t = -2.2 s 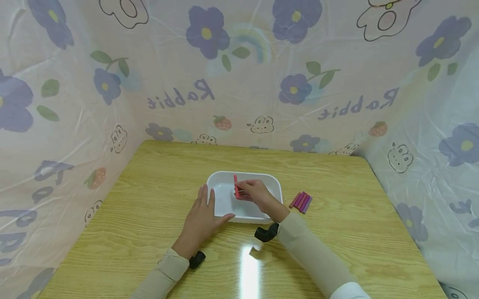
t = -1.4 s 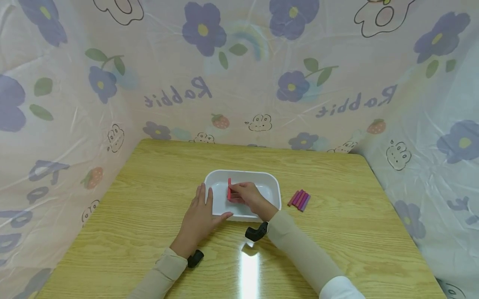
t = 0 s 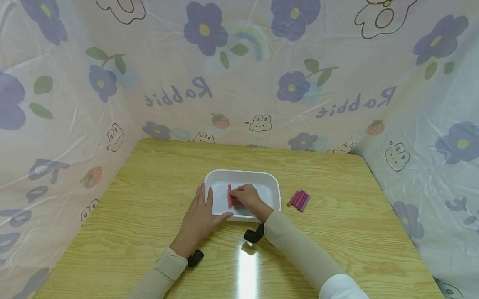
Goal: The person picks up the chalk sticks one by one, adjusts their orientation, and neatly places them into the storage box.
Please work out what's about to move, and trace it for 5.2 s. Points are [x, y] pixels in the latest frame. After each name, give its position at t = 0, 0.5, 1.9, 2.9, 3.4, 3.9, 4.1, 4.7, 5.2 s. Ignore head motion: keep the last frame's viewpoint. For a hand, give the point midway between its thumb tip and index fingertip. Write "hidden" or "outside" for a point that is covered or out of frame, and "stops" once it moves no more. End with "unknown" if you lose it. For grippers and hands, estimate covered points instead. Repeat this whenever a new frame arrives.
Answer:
bright red chalk stick: [230, 195] [230, 196] [229, 198] [220, 199] stops
right hand: [231, 194] [231, 195] [230, 197] [230, 198] [231, 196] [230, 192] [232, 190] [259, 177] [283, 179]

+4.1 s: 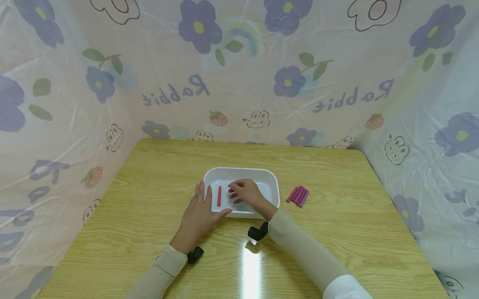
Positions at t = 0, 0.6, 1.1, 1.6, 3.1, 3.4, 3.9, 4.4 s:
right hand: [230, 187] [256, 174] [280, 175] [289, 188] [287, 195] [286, 192] [288, 188] [290, 189]

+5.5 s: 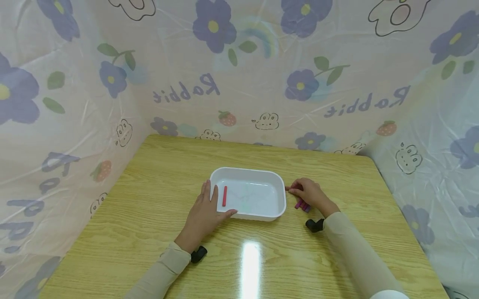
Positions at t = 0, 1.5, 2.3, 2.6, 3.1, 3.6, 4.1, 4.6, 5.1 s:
dark red chalk stick: [292, 189] [296, 177] [282, 181] [276, 184] [267, 188] [257, 190] [250, 192] [243, 195] [237, 194]
right hand: [293, 191] [298, 174] [284, 178] [278, 182] [269, 186] [259, 188] [251, 191] [244, 193] [238, 192]

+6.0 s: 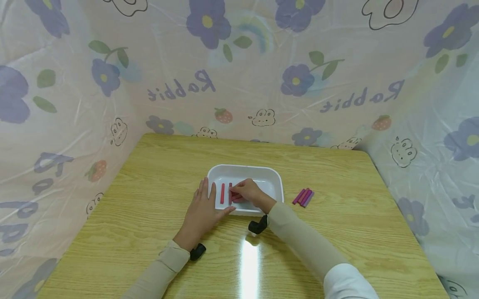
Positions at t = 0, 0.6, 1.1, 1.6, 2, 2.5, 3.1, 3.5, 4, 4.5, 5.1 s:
right hand: [231, 192] [231, 192] [231, 192] [231, 192] [231, 191] [233, 185] [241, 181] [262, 176] [291, 172] [295, 188] [296, 200]

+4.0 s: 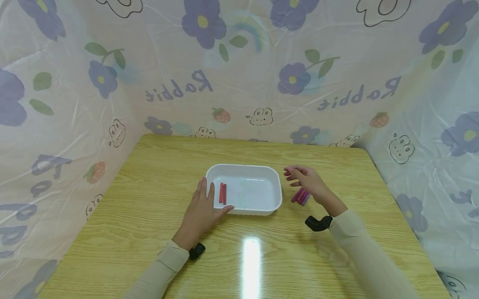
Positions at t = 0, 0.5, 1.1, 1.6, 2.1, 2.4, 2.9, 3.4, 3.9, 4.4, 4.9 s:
magenta chalk stick: [297, 195] [297, 195] hidden hidden [292, 191] [290, 190] [287, 188] [282, 183] [284, 183] [286, 183] [287, 181]
right hand: [289, 170] [293, 186] [294, 198] [293, 197] [289, 195] [288, 194] [287, 192] [284, 182] [285, 175] [289, 173] [291, 171]

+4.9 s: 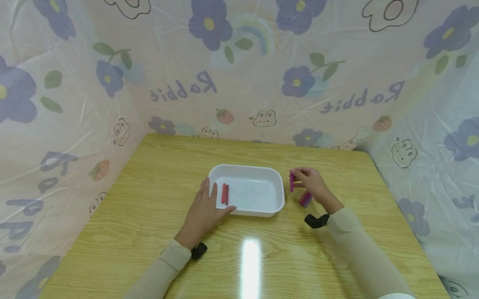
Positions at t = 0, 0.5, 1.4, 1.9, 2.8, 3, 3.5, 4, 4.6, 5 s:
magenta chalk stick: [291, 182] [287, 182] [273, 187] [266, 188] [255, 191] [253, 192] [246, 193] [241, 194] [237, 194] [235, 194]
right hand: [294, 172] [290, 171] [274, 176] [267, 178] [256, 180] [253, 181] [246, 182] [241, 184] [237, 185] [235, 185]

